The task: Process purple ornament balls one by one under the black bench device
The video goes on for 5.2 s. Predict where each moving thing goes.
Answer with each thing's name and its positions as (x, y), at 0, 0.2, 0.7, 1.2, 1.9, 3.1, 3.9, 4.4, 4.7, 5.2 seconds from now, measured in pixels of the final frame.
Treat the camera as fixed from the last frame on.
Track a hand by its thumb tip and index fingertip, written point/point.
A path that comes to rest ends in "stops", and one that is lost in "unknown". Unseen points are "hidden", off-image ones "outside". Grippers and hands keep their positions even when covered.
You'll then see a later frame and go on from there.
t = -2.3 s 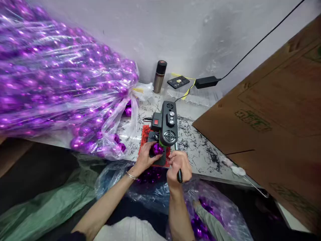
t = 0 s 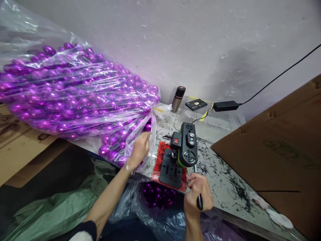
black-handled drill press lever: (199, 199) (198, 200) (198, 200) (198, 199) (198, 200) (199, 201) (194, 201) (193, 201) (192, 201) (206, 199)
purple ornament ball: (147, 127) (148, 125) (143, 135) (149, 154) (155, 157) (174, 169) (174, 170) (174, 169) (173, 169) (170, 173)
left hand: (147, 139)/(152, 133) (148, 129)/(152, 124) (149, 139)/(144, 129) (142, 146)/(148, 147) (152, 155)/(153, 150) (175, 175)/(173, 161) (177, 176)/(173, 162) (176, 176)/(173, 162) (177, 176)/(173, 162) (172, 184)/(167, 166)
right hand: (197, 179)/(187, 188) (197, 180)/(186, 189) (194, 178)/(187, 188) (195, 179)/(187, 187) (196, 180)/(187, 187) (196, 181)/(186, 188) (194, 187)/(183, 188) (194, 187)/(182, 188) (192, 187)/(181, 187) (202, 176)/(191, 187)

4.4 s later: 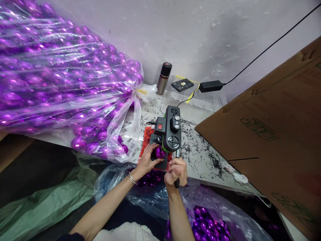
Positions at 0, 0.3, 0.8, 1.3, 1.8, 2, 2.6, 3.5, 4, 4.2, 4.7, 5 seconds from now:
black-handled drill press lever: (177, 181) (176, 181) (189, 180) (183, 181) (182, 181) (183, 181) (182, 181) (192, 177) (188, 179) (188, 180) (186, 181) (178, 181)
purple ornament ball: hidden hidden hidden hidden hidden hidden (132, 123) (148, 146) (156, 148) (157, 149) (160, 153) (160, 153)
left hand: (163, 158)/(159, 146) (163, 158)/(159, 146) (158, 167)/(153, 151) (137, 140)/(143, 136) (114, 117)/(110, 110) (119, 113)/(113, 108) (134, 130)/(134, 121) (147, 144)/(148, 141) (159, 153)/(153, 142) (160, 156)/(156, 143) (163, 159)/(158, 146) (164, 159)/(158, 147)
right hand: (178, 169)/(167, 171) (176, 169)/(166, 169) (185, 159)/(175, 170) (183, 162)/(172, 171) (181, 164)/(171, 171) (180, 164)/(170, 170) (180, 163)/(170, 170) (188, 155)/(178, 168) (184, 158)/(174, 169) (184, 159)/(174, 170) (182, 162)/(172, 169) (179, 168)/(168, 170)

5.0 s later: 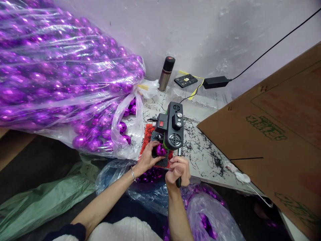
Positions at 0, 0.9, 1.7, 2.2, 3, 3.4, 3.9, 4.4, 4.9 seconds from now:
black-handled drill press lever: (179, 179) (177, 179) (184, 179) (183, 179) (191, 178) (188, 179) (178, 179) (178, 178) (185, 178)
purple ornament ball: (122, 127) (122, 127) (122, 127) (125, 126) (157, 146) (160, 149) stops
left hand: (164, 157)/(159, 144) (164, 156)/(159, 144) (147, 167)/(150, 158) (129, 126)/(124, 123) (159, 151)/(156, 140) (163, 155)/(160, 143) stops
right hand: (180, 166)/(169, 168) (180, 167)/(168, 167) (184, 161)/(172, 169) (183, 161)/(172, 168) (188, 156)/(176, 167) (184, 159)/(174, 167) (180, 166)/(169, 167) (180, 167)/(168, 167) (186, 160)/(173, 166)

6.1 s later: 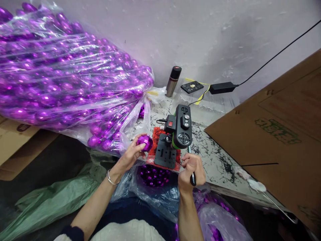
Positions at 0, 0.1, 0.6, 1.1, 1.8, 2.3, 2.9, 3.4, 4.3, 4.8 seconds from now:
black-handled drill press lever: (193, 177) (194, 177) (194, 178) (194, 178) (189, 180) (186, 179) (198, 178) (191, 179) (189, 179) (200, 176)
purple ornament ball: (144, 143) (153, 150) (160, 153) (165, 152) (168, 153) (168, 153) (167, 155) hidden hidden hidden
purple ornament ball: hidden hidden hidden hidden hidden hidden hidden (141, 114) (140, 115) (147, 140)
left hand: (145, 144)/(147, 135) (155, 151)/(155, 142) (164, 158)/(162, 146) (170, 159)/(166, 147) (172, 157)/(168, 146) (172, 158)/(168, 146) (170, 162)/(168, 148) (147, 132)/(151, 129) (142, 121)/(140, 112) (143, 136)/(149, 139)
right hand: (191, 159)/(180, 167) (192, 158)/(181, 167) (191, 160)/(181, 167) (190, 159)/(181, 166) (188, 164)/(178, 167) (188, 167)/(176, 168) (194, 158)/(183, 167) (191, 161)/(180, 169) (190, 161)/(178, 168) (197, 154)/(186, 166)

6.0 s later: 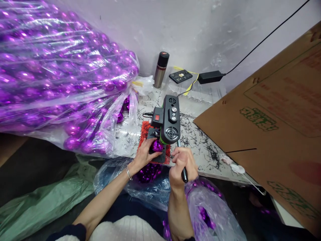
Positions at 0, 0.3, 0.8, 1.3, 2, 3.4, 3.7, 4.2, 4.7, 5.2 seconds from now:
black-handled drill press lever: (185, 174) (181, 175) (174, 174) (174, 173) (186, 169) (185, 173) (183, 173) (181, 174) (174, 174) (174, 172)
purple ornament ball: hidden hidden hidden hidden hidden (147, 143) (154, 143) (157, 147) stops
left hand: (160, 152)/(157, 140) (160, 152)/(157, 139) (160, 152)/(157, 139) (160, 151)/(157, 139) (158, 157)/(155, 144) (148, 143)/(144, 138) (157, 149)/(152, 138) (160, 151)/(155, 139) stops
right hand: (181, 153)/(171, 162) (179, 155)/(167, 163) (177, 161)/(165, 163) (177, 162)/(165, 163) (182, 151)/(172, 162) (182, 151)/(171, 162) (180, 154)/(169, 162) (179, 156)/(168, 163) (176, 162)/(164, 163) (175, 161)/(164, 162)

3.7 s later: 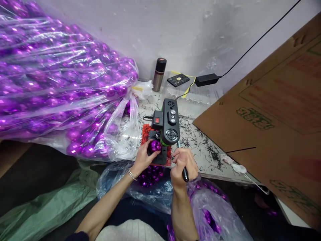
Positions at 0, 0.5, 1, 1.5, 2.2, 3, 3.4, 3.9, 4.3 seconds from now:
black-handled drill press lever: (185, 173) (183, 175) (176, 175) (176, 173) (181, 174) (180, 173) (182, 173) (187, 172) (189, 171)
purple ornament ball: hidden hidden hidden hidden hidden (130, 110) (126, 121) (148, 146) (152, 144)
left hand: (158, 151)/(153, 141) (162, 153)/(156, 142) (162, 154)/(156, 142) (161, 153)/(157, 142) (151, 170)/(155, 156) (138, 114)/(134, 107) (123, 117)/(128, 117) (147, 143)/(148, 141) (156, 146)/(150, 138)
right hand: (181, 155)/(171, 163) (180, 157)/(170, 165) (177, 163)/(166, 165) (176, 162)/(166, 164) (180, 157)/(170, 165) (180, 157)/(169, 165) (181, 156)/(170, 165) (183, 152)/(173, 164) (184, 150)/(174, 162)

